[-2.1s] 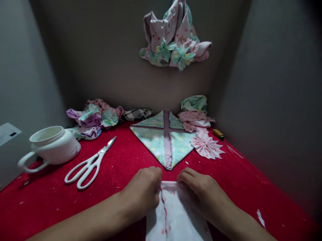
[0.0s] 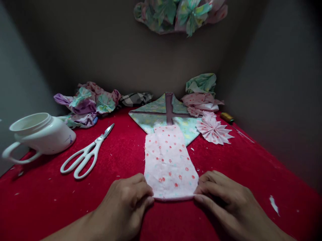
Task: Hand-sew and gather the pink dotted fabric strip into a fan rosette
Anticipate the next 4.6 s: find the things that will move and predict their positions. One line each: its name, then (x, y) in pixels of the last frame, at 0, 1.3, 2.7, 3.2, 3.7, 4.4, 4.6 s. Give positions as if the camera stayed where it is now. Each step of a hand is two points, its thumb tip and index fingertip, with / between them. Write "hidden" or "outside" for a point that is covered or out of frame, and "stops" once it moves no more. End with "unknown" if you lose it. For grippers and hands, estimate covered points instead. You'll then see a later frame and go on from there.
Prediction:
pink dotted fabric strip: (170, 164) (169, 163) (168, 162) (169, 184) (178, 198) (173, 197) (172, 197)
left hand: (148, 194)/(151, 207) (143, 193)/(147, 200) (142, 194)/(146, 200) (146, 210)/(144, 221) (152, 178)/(152, 188) (140, 178)/(145, 186) (140, 184)/(147, 186)
right hand: (198, 195)/(198, 204) (199, 186)/(200, 191) (194, 188)/(192, 193) (212, 217)/(209, 221) (199, 178)/(206, 192) (190, 172)/(193, 183) (189, 176)/(192, 185)

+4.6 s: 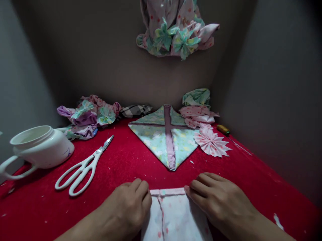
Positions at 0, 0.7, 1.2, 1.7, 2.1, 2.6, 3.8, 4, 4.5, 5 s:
pink dotted fabric strip: (174, 217) (176, 222) (176, 225) (175, 222) (175, 218) (174, 137) (169, 185) stops
left hand: (140, 201)/(147, 204) (151, 191)/(147, 202) (147, 194)/(149, 198) (148, 199)/(154, 197) (146, 193)/(149, 204) (146, 119)/(148, 121) (142, 210)/(136, 227) (142, 206)/(135, 224) (140, 209)/(137, 213) (147, 221)/(150, 230)
right hand: (191, 192)/(193, 203) (185, 186)/(191, 196) (187, 186)/(187, 194) (192, 190)/(184, 194) (195, 188)/(188, 194) (197, 112)/(195, 121) (203, 210)/(204, 222) (199, 208)/(204, 221) (200, 206)/(202, 212) (203, 217)/(193, 222)

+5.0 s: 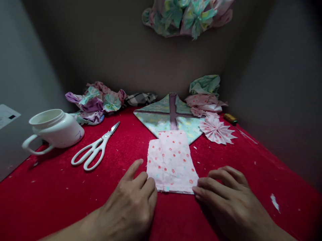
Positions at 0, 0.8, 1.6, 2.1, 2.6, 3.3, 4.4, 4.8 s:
pink dotted fabric strip: (172, 164) (172, 162) (173, 185) (174, 202) (174, 204) (177, 201) (174, 201) (173, 198)
left hand: (152, 191)/(154, 198) (147, 186)/(153, 189) unknown
right hand: (203, 190)/(194, 194) (198, 185)/(193, 190) unknown

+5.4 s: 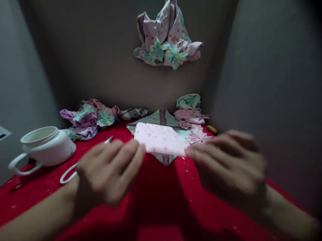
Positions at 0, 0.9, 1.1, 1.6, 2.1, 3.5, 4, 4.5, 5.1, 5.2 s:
pink dotted fabric strip: (161, 139) (163, 177) (162, 177) (162, 177) (162, 176) (163, 176) (165, 181) (174, 213) (168, 194) (168, 192)
left hand: (137, 164)/(145, 149) (139, 198)/(136, 209) (136, 196)/(133, 211) (138, 196)/(141, 200) (147, 201)/(147, 210) (142, 193)/(145, 202) (139, 206)/(143, 215) (146, 196)/(141, 212) (142, 173)/(146, 179) (141, 175)/(146, 180)
right hand: (197, 157)/(188, 155) (185, 193)/(192, 206) (184, 191)/(192, 205) (186, 192)/(181, 200) (183, 193)/(183, 210) (187, 194)/(181, 200) (195, 201)/(196, 217) (190, 196)/(196, 211) (181, 166)/(181, 172) (181, 166)/(181, 173)

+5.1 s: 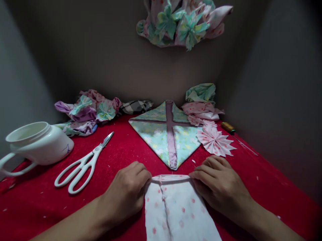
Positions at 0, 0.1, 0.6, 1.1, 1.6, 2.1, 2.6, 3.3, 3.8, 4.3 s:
pink dotted fabric strip: (176, 209) (177, 208) (178, 212) (178, 214) (179, 217) (177, 213) (172, 135) (169, 180) (170, 175) (171, 175)
left hand: (146, 180)/(150, 187) (144, 182)/(150, 188) (150, 201)/(150, 202) (153, 180)/(146, 194) (149, 187)/(151, 191) (149, 185)/(150, 190) (141, 144)/(147, 137) (140, 204)/(150, 210) (144, 186)/(140, 201) (144, 187)/(142, 199)
right hand: (193, 175)/(192, 181) (193, 175)/(192, 182) (194, 188)/(195, 194) (187, 177)/(189, 182) (189, 180)/(187, 185) (193, 178)/(189, 185) (206, 145)/(199, 144) (200, 204)/(192, 210) (195, 190)/(201, 204) (198, 191)/(202, 200)

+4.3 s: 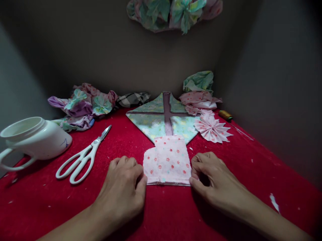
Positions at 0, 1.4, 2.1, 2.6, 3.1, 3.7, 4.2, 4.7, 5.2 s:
pink dotted fabric strip: (168, 162) (168, 162) (167, 162) (167, 163) (171, 179) (176, 204) (179, 203) stops
left hand: (143, 174)/(141, 185) (144, 178)/(152, 180) (142, 180)/(146, 184) (144, 178)/(145, 184) unknown
right hand: (195, 175)/(198, 182) (196, 182)/(188, 187) (190, 181)/(188, 184) (192, 178)/(191, 183) unknown

